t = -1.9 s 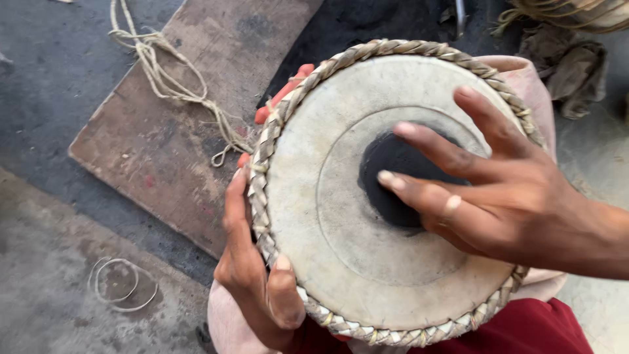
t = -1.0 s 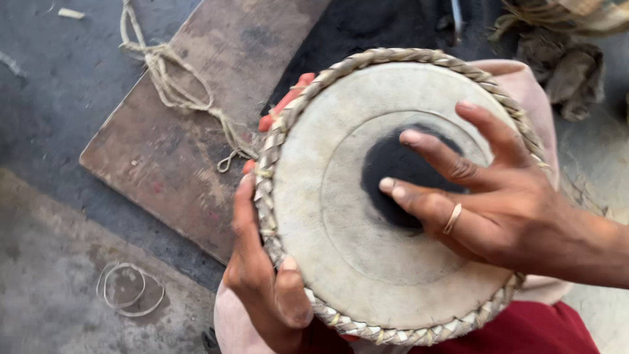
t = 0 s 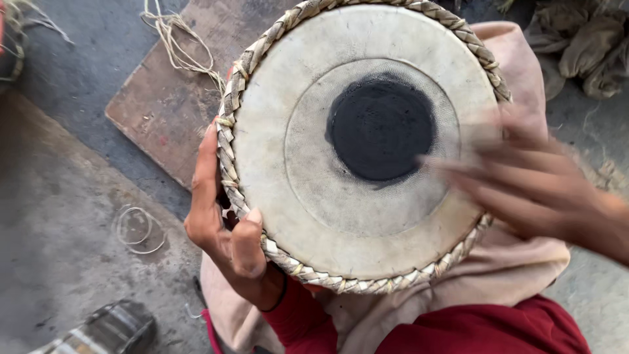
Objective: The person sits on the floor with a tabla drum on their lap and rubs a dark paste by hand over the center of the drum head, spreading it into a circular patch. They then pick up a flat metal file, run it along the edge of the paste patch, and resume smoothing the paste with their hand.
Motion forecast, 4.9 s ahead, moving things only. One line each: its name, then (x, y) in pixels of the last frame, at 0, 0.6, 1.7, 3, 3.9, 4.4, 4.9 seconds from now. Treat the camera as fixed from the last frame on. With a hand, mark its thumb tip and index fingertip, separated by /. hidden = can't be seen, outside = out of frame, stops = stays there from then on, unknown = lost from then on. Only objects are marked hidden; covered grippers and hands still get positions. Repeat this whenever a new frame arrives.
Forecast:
tabla drum with black center patch: (364, 143) (357, 161) (288, 139) (312, 126) (310, 140) (339, 122) (349, 135)
left hand: (252, 208)/(208, 129) (269, 257)/(204, 168) (203, 207)/(171, 142) (194, 290)/(171, 290) (284, 265)/(253, 270) (314, 241)/(254, 230) (330, 234)/(265, 221)
right hand: (476, 225)/(458, 178) (610, 339)/outside (478, 170)/(511, 144) (410, 178)/(363, 96) (367, 186)/(337, 126) (397, 191)/(380, 129) (436, 222)/(406, 168)

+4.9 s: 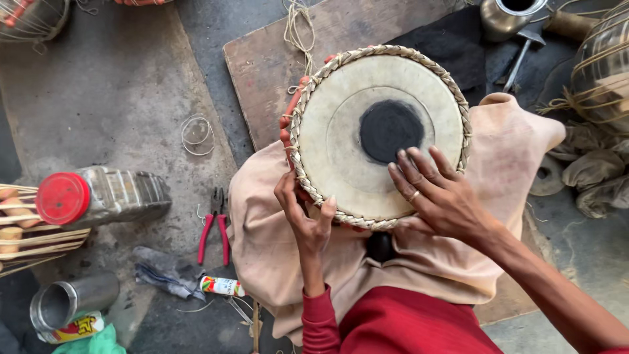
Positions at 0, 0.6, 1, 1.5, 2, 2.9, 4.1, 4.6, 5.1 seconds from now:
tabla drum with black center patch: (379, 137) (376, 140) (369, 130) (367, 112) (369, 113) (367, 104) stops
left hand: (332, 197)/(295, 168) (327, 199)/(290, 171) (316, 182)/(283, 153) (266, 182)/(242, 165) (242, 218)/(219, 210) (239, 260)/(233, 247) (400, 223)/(358, 219) (405, 221)/(366, 211) (413, 218)/(377, 202)
right hand: (408, 230)/(406, 180) (443, 161)/(465, 124) (445, 115)/(450, 83) (452, 98)/(443, 74) (455, 102)/(446, 84) (492, 118)/(507, 97) (424, 237)/(418, 183) (421, 230)/(445, 171) (444, 224)/(460, 194)

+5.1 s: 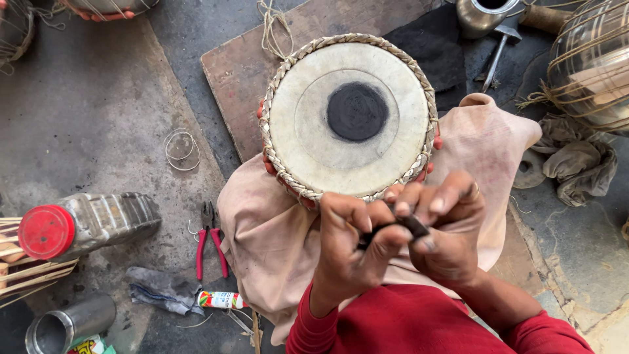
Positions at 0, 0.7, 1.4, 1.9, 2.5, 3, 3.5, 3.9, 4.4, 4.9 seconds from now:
long flat metal file: (388, 228) (395, 224) (399, 227) (378, 223) (406, 214) (403, 216) (316, 230) (364, 214) (374, 222) (359, 149)
left hand: (401, 235)/(365, 220) (410, 228)/(372, 219) (400, 235)/(371, 227) (382, 229)/(356, 220) (400, 229)/(379, 206) (380, 238)/(368, 209) (327, 231)/(306, 222) (356, 224)/(337, 208) (367, 228)/(353, 197) (329, 184)/(323, 151)
right hand: (431, 241)/(445, 208) (415, 242)/(451, 192) (445, 230)/(432, 177) (528, 169)/(529, 163) (477, 192)/(493, 166) (445, 159)/(445, 150) (447, 68)/(458, 81) (476, 115)/(452, 133) (394, 228)/(392, 216) (399, 152)/(412, 150)

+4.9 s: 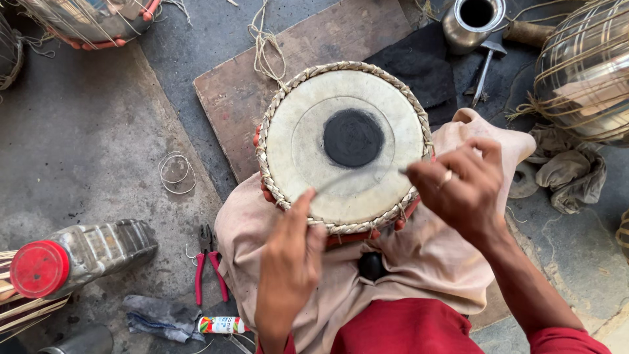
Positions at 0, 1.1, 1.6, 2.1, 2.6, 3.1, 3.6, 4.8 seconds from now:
long flat metal file: (356, 173) (358, 137) (362, 131) (353, 142) (376, 155) (400, 139) (426, 149) (426, 156)
left hand: (327, 211)/(320, 177) (307, 181)/(313, 151) (298, 170)/(321, 136) (300, 179)/(313, 147) (306, 199)/(326, 168) (372, 211)/(372, 187) (390, 220)/(394, 191) (397, 226)/(401, 195)
right hand: (395, 174)/(408, 172) (413, 160)/(396, 144) (415, 151)/(410, 141) (416, 154)/(387, 137) (431, 169)/(423, 150) (418, 180)/(405, 166) (427, 169)/(415, 165) (452, 141)/(438, 134)

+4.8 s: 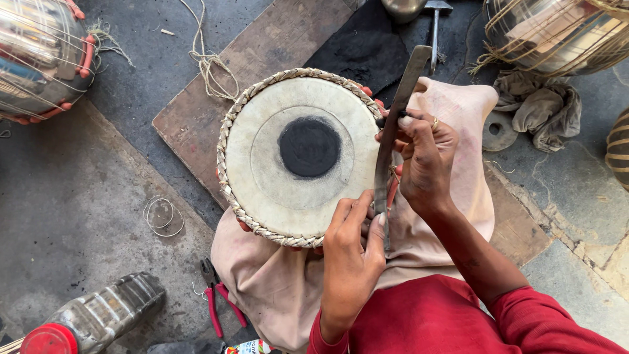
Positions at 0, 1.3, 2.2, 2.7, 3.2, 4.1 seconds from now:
tabla drum with black center patch: (305, 157) (305, 157) (305, 157) (305, 157) (315, 160) (325, 169)
long flat metal file: (388, 143) (346, 167) (238, 212) hidden hidden hidden
left hand: (377, 219)/(373, 188) (351, 225)/(346, 205) (249, 245)/(238, 238) (220, 185)/(211, 173) (272, 125)/(251, 96) (274, 134)/(248, 106)
right hand: (410, 121)/(395, 117) (374, 45)/(368, 40) (380, 106)/(375, 70) (334, 179)/(320, 139) (339, 172)/(325, 137) (349, 196)/(338, 160)

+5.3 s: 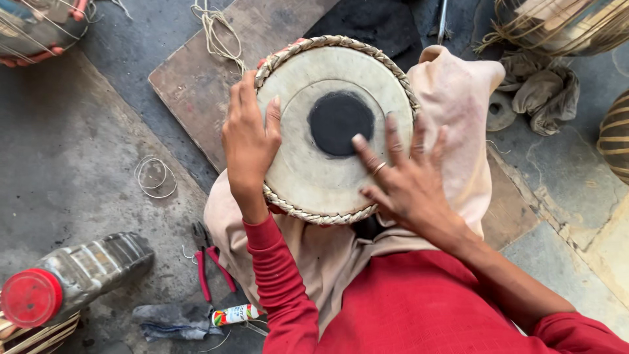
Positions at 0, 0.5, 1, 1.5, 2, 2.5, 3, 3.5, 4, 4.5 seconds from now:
tabla drum with black center patch: (334, 130) (334, 131) (331, 142) (331, 141) (329, 140) (332, 136) (331, 134) (333, 120) (314, 108) (305, 105)
left hand: (274, 99)/(250, 69) (275, 105)/(249, 76) (302, 125)/(247, 82) (301, 131)/(247, 87) (305, 129)/(251, 84) (305, 124)/(250, 78) (299, 121)/(249, 77) (281, 114)/(251, 82) (247, 151)/(231, 141) (187, 194)/(209, 187)
right hand: (353, 176)/(349, 131) (367, 177)/(380, 122) (412, 243)/(400, 174) (378, 192)/(350, 153) (356, 145)/(333, 116) (346, 164)/(331, 129) (341, 155)/(334, 116) (344, 144)/(348, 99) (336, 152)/(344, 99) (338, 140)/(344, 87)

